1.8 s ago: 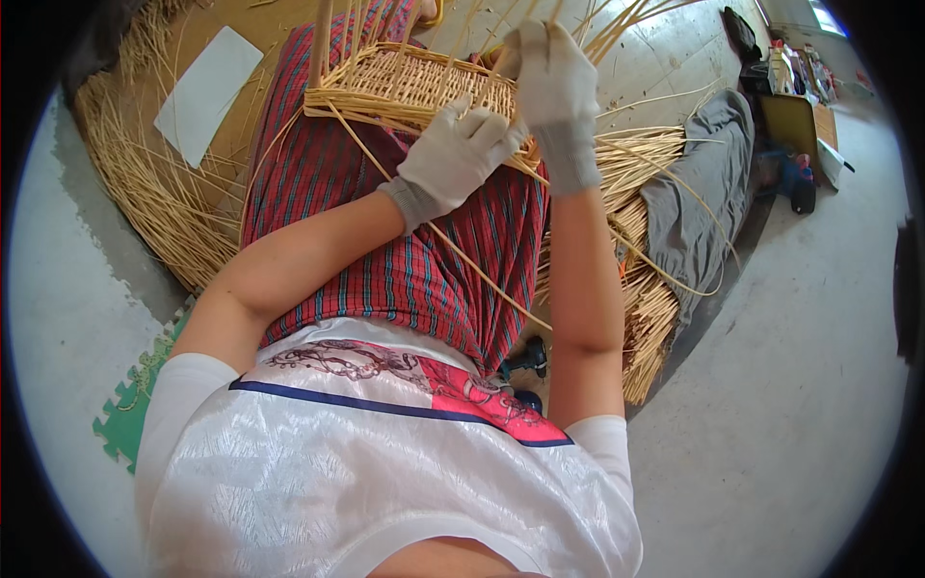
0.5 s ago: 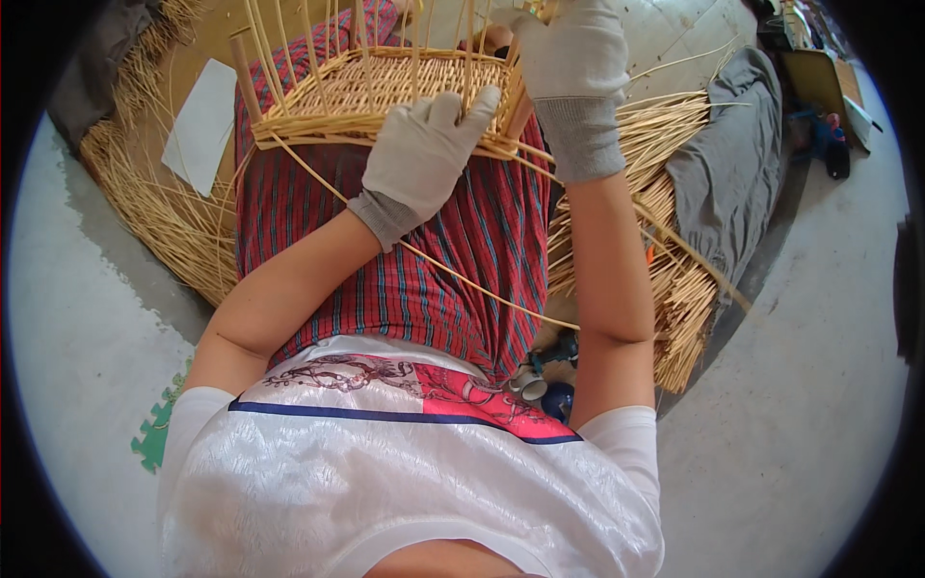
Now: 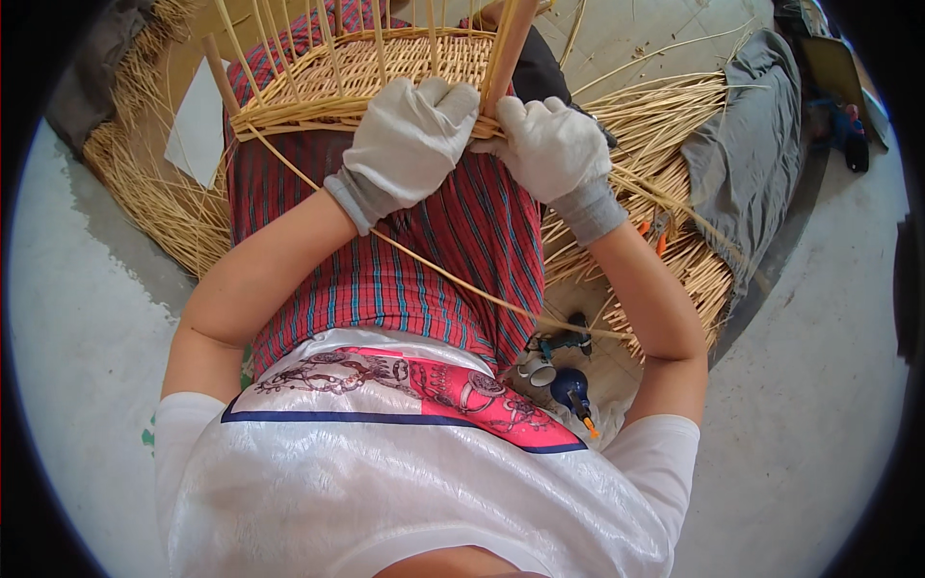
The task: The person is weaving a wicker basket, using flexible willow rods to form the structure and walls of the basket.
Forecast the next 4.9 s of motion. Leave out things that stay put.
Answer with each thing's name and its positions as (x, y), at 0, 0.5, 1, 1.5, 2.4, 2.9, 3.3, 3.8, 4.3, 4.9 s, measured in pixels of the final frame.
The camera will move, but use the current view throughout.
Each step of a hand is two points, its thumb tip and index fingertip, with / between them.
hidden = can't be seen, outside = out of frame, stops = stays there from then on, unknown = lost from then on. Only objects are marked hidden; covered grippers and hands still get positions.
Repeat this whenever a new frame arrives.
unfinished wicker basket: (373, 81) (383, 76) (400, 52) (358, 69) (439, 83) (416, 64) (413, 80) (429, 84) (427, 79) (440, 86)
left hand: (457, 128)/(465, 110) (486, 140)/(491, 107) (495, 128)/(499, 97) (489, 120)/(478, 90) (354, 145)/(352, 122) (332, 89)/(337, 67) (335, 97)/(338, 84) (345, 94)/(344, 84) (353, 89)/(352, 78) (360, 103)/(351, 99)
right hand: (487, 143)/(515, 116) (518, 140)/(518, 140) (514, 93)/(532, 32) (503, 101)/(521, 57) (464, 174)/(492, 145) (436, 114)/(450, 111) (427, 54)/(459, 40) outside (392, 79)/(416, 14) (356, 2)/outside

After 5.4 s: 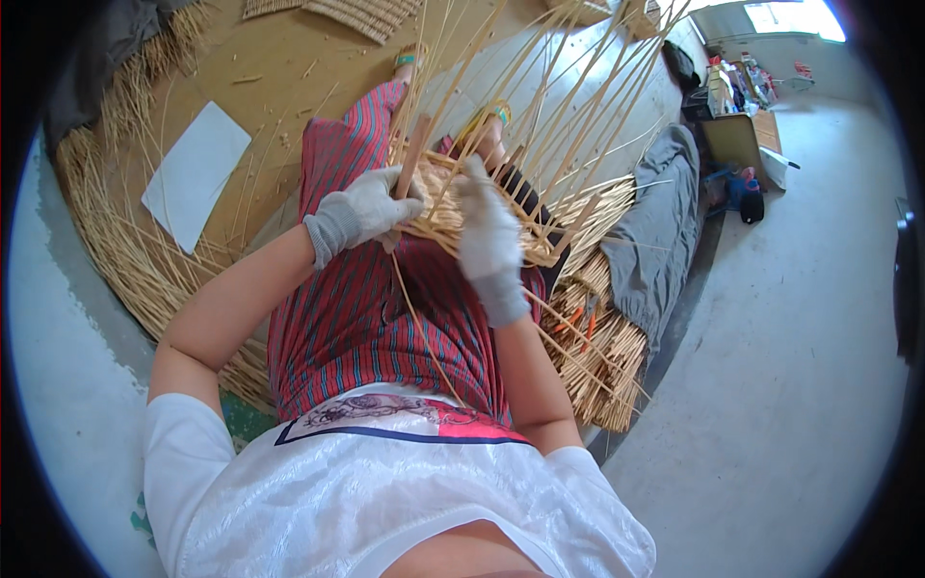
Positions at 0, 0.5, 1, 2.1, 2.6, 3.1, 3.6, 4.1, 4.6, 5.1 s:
unfinished wicker basket: (470, 211) (464, 214) (456, 211) (457, 230) (463, 227) (462, 223) (465, 223) (455, 231) (457, 213) (444, 207)
left hand: (418, 207)/(414, 199) (404, 219)/(405, 216) (413, 213)/(409, 205) (401, 236)/(430, 206) (405, 223)/(439, 205) (408, 225)/(440, 207) (419, 226)/(449, 201) (392, 238)/(432, 215) (411, 226)/(405, 217) (388, 204)/(382, 197)
right hand: (464, 202)/(470, 167) (456, 90)/(450, 81) (485, 227)/(491, 216) (494, 304)/(500, 290) (516, 276)/(536, 250) (541, 273)/(544, 256) (398, 234)/(393, 219) (516, 281)/(510, 285) (500, 181)/(522, 137) (490, 210)/(499, 173)

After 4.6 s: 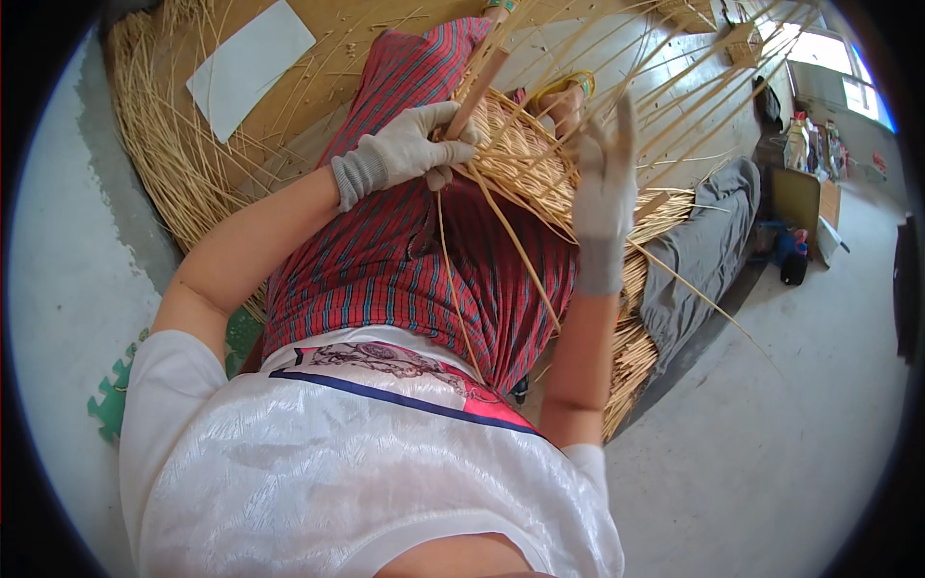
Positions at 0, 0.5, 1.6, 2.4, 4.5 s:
unfinished wicker basket: (528, 159) (516, 148) (488, 134) (506, 148) (513, 158)
left hand: (474, 157)/(471, 146) (456, 127)/(451, 119) (486, 166)/(498, 147) (478, 161)/(523, 139) (491, 171)/(535, 140)
right hand: (586, 139)/(621, 103) (564, 167)/(586, 132) (526, 180)/(539, 148) (561, 91)/(612, 25) (577, 247)/(565, 248)

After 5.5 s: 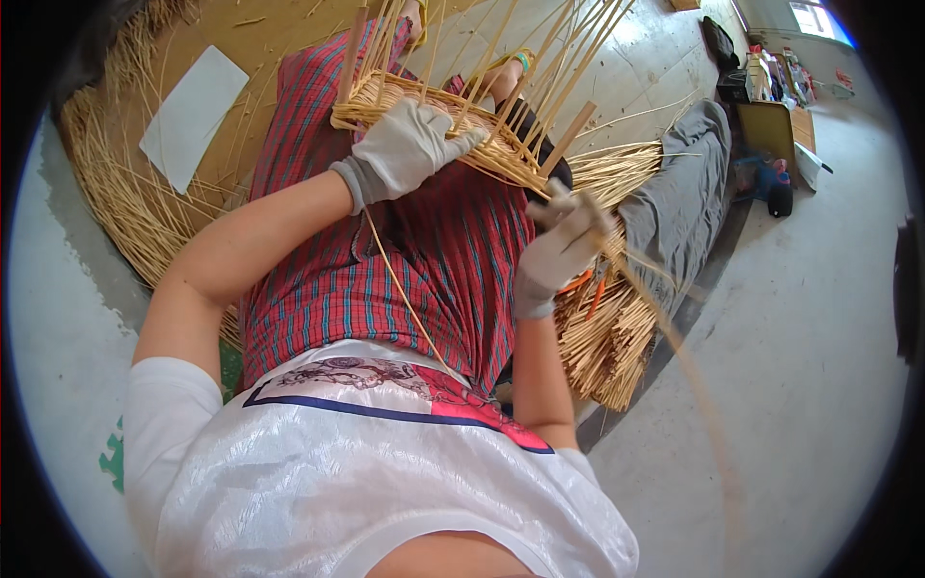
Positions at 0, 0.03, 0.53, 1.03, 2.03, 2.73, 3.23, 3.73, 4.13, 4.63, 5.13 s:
unfinished wicker basket: (441, 127) (437, 129) (431, 131) (439, 127) (425, 122) (434, 124) (426, 120) (423, 121) (429, 107) (457, 166) (444, 130)
left hand: (433, 145)/(478, 123) (436, 143)/(482, 123) (465, 150)/(501, 123) (467, 160)/(504, 131) (492, 181)/(496, 152) (481, 174)/(513, 151) (507, 191)/(512, 159) (514, 190)/(513, 161) (522, 168)/(517, 139) (428, 273)/(408, 248) (365, 131)/(357, 115)
right hand: (580, 196)/(596, 172) (580, 204)/(591, 184) (550, 204)/(519, 214) (547, 83)/(579, 44) (549, 213)/(529, 215) (515, 199)/(537, 163) (525, 205)/(538, 178) (543, 200)/(545, 172) (527, 145)/(567, 86) (526, 222)/(545, 209) (439, 208)/(451, 169)

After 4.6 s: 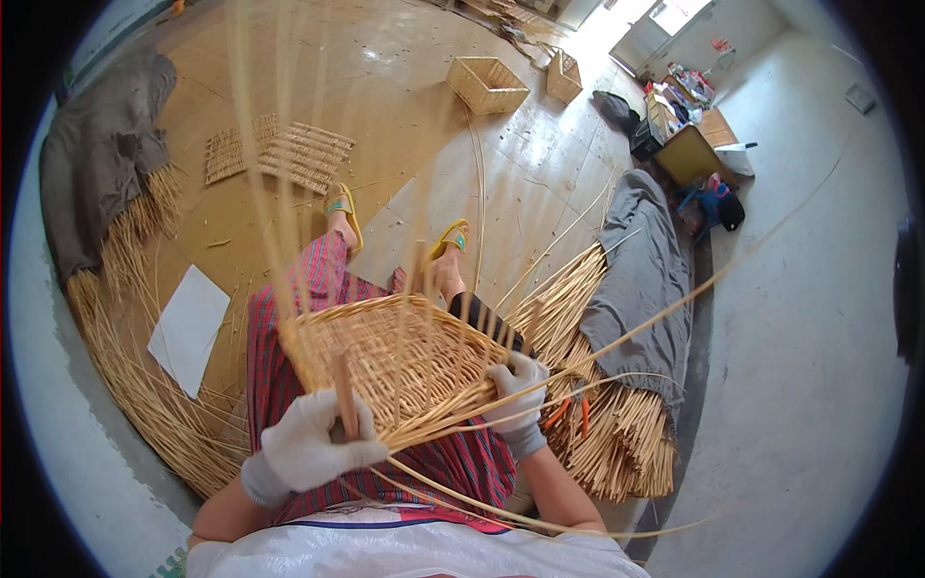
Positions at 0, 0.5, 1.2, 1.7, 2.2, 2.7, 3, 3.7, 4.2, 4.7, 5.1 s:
unfinished wicker basket: (393, 364) (393, 328) (408, 335) (409, 333) (395, 331) (387, 326) (391, 326) (389, 333) (380, 327) (373, 334) (394, 319)
left hand: (383, 451)/(362, 436) (326, 345)/(317, 333) (337, 340)/(331, 335) (337, 343)/(329, 337) (340, 348)/(326, 339) (346, 337)/(322, 340) (351, 346)/(324, 343) (338, 345)/(318, 337) (344, 360)/(313, 339) (362, 367)/(377, 334) (369, 337)/(384, 304)
right hand: (474, 386)/(485, 371) (394, 398)/(390, 367) (327, 258)/(316, 221) (322, 296)/(332, 257) (359, 349)/(344, 321) (394, 364)/(387, 350) (378, 299)/(381, 274) (384, 356)/(389, 309) (425, 326)/(430, 313) (396, 306)/(393, 258) (398, 362)/(420, 314)

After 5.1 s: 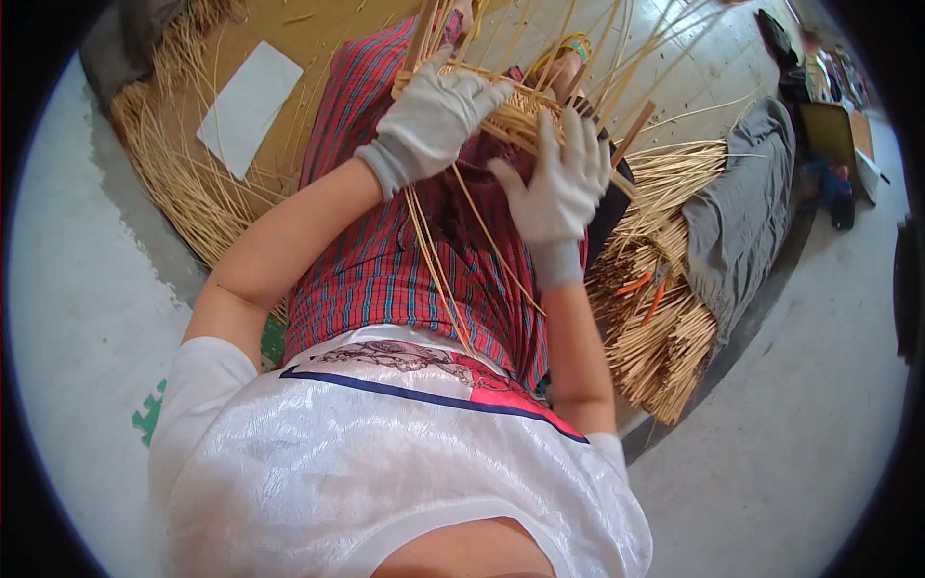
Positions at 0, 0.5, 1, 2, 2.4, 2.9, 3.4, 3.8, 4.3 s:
unfinished wicker basket: (509, 113) (500, 104) (488, 109) (500, 111) (486, 109) (486, 117) stops
orange-handled pruning shears: (650, 285) (650, 285) (650, 285) (640, 305) (629, 266) (558, 182) (531, 180) (513, 181) (501, 181)
bunch of long willow rod ends: hidden (668, 193) (677, 212) (695, 251) (654, 227) (563, 305) (541, 318) (566, 321) (559, 338)
left hand: (476, 122)/(506, 89) (471, 106)/(495, 72) (428, 120)/(452, 87) (462, 157)/(464, 106) (603, 202)/(624, 182) (560, 310)/(588, 302) (537, 337)/(565, 319) (558, 328)/(587, 310) (549, 353)/(587, 343)
right hand: (504, 161)/(550, 113) (487, 113)/(527, 87) (508, 160)/(531, 133) (614, 296)/(637, 303) (600, 271)/(644, 266) (543, 214)/(603, 179) (515, 208)/(570, 177) (497, 208)/(545, 173) (495, 208)/(539, 171)

